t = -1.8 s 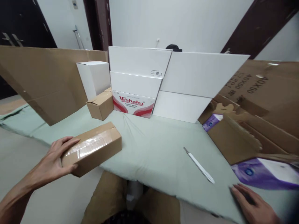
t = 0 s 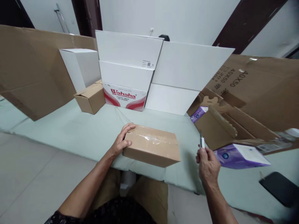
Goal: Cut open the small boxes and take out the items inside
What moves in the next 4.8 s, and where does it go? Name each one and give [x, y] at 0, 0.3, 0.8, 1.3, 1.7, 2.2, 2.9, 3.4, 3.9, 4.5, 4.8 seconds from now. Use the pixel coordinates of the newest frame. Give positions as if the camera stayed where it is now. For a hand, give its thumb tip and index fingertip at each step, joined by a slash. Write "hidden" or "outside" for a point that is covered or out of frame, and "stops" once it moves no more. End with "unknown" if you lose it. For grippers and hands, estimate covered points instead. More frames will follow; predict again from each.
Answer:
white utility knife: [202, 142] [167, 135] [145, 136] [139, 132] [143, 134] [140, 133] [150, 136] [172, 143] [185, 145] [146, 137] [146, 136]
right hand: [199, 147]/[196, 147] [174, 140]/[168, 138] [151, 138]/[148, 139] [144, 134]/[143, 137] [148, 135]/[148, 140] [144, 135]/[145, 139] [155, 137]/[155, 141] [177, 145]/[174, 146] [188, 147]/[184, 150] [151, 138]/[147, 138] [151, 138]/[148, 138]

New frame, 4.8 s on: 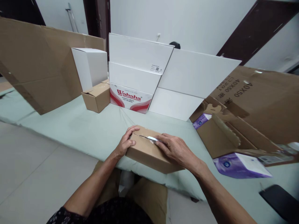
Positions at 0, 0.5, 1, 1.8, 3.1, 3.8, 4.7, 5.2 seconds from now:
white utility knife: [152, 139] [148, 138] [149, 139] [153, 141] [163, 146] [153, 139] [151, 138] [149, 137]
right hand: [157, 140]/[153, 141] [153, 141]/[153, 143] [153, 143]/[154, 144] [159, 144]/[155, 145] [167, 148]/[162, 146] [158, 142]/[160, 147] [157, 140]/[159, 143] [155, 139]/[157, 141]

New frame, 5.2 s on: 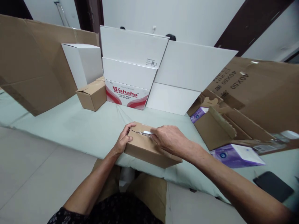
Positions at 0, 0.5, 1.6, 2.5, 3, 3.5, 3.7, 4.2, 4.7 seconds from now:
small brown taped cardboard box: [149, 147] [152, 146] [155, 145] [158, 143] [159, 144] [159, 143] [157, 142] [156, 145] [157, 148]
white utility knife: [147, 133] [160, 138] [166, 133] [192, 138] [213, 142] [197, 148] [200, 150] [216, 160] [216, 160]
left hand: [131, 139]/[135, 126] [131, 138]/[135, 126] [147, 153]/[149, 130] [147, 153]/[150, 129] [146, 153]/[149, 129] [146, 148]/[147, 126] [136, 136]/[132, 124] [136, 145]/[133, 143] [134, 148]/[139, 145]
right hand: [153, 135]/[155, 137] [167, 137]/[168, 141] [170, 132]/[169, 135] [191, 138]/[192, 142] [210, 143]/[210, 148] [198, 153]/[198, 154] [195, 150]/[194, 150] [182, 158]/[181, 157] [187, 165]/[177, 161]

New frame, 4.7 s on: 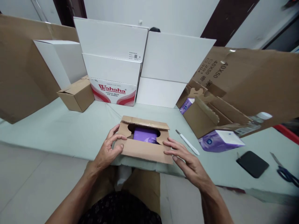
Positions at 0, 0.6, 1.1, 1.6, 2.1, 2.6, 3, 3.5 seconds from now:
small brown taped cardboard box: [144, 142] [144, 137] [146, 140] [142, 138] [141, 135] [140, 136] [140, 136] [144, 144]
left hand: [122, 145]/[126, 140] [120, 146]/[132, 136] [125, 144]/[132, 133] [126, 143]/[114, 125] [126, 143]/[117, 126] [127, 143]/[121, 127] [132, 141]/[128, 126] [137, 137]/[137, 124]
right hand: [173, 154]/[164, 151] [159, 141]/[159, 133] [170, 142]/[173, 135] [165, 140]/[168, 133] [157, 134]/[161, 120] [159, 132]/[162, 119] [157, 134]/[158, 121] [154, 136]/[154, 133]

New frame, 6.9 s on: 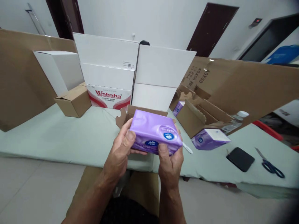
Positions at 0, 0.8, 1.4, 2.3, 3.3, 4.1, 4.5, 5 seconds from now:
small brown taped cardboard box: [140, 113] [140, 113] [149, 120] outside [206, 123] [191, 106] stops
purple tissue pack: [154, 133] [144, 130] [149, 135] [149, 137] [156, 142] [164, 152] [204, 131] [203, 130]
left hand: [134, 127]/[136, 119] [126, 128]/[124, 117] [132, 135]/[127, 123] [134, 137]/[133, 126] [146, 140]/[141, 134] [157, 152]/[150, 140] [150, 151]/[145, 144] [114, 141]/[110, 133]
right hand: [160, 140]/[172, 122] [170, 152]/[174, 139] [164, 145]/[160, 137] outside [208, 132]/[208, 129] [174, 149]/[160, 135] [205, 134]/[203, 130] [199, 134]/[203, 136]

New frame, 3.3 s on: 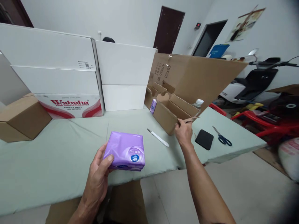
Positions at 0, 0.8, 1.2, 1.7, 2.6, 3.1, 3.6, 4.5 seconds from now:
small brown taped cardboard box: [174, 114] [160, 101] stops
white utility knife: [159, 138] [159, 138] [159, 138] [159, 138] [159, 138] [153, 134] [145, 124] [95, 141]
purple tissue pack: [125, 151] [136, 158] [174, 123] [174, 121] [167, 115] stops
small brown taped cardboard box: hidden hidden hidden outside outside [111, 147] [112, 147] [107, 150]
left hand: [113, 152]/[111, 143] [130, 160]/[124, 146] [123, 160]/[120, 152] [78, 161]/[72, 152] outside [96, 159]/[88, 128] [90, 151]/[91, 130] [88, 154]/[92, 136]
right hand: [177, 123]/[177, 119] [146, 151]/[135, 138] [174, 125]/[173, 121] [171, 126]/[175, 126] [166, 125]/[167, 124] [155, 137]/[157, 137] [151, 129]/[148, 129] [119, 135]/[117, 138]

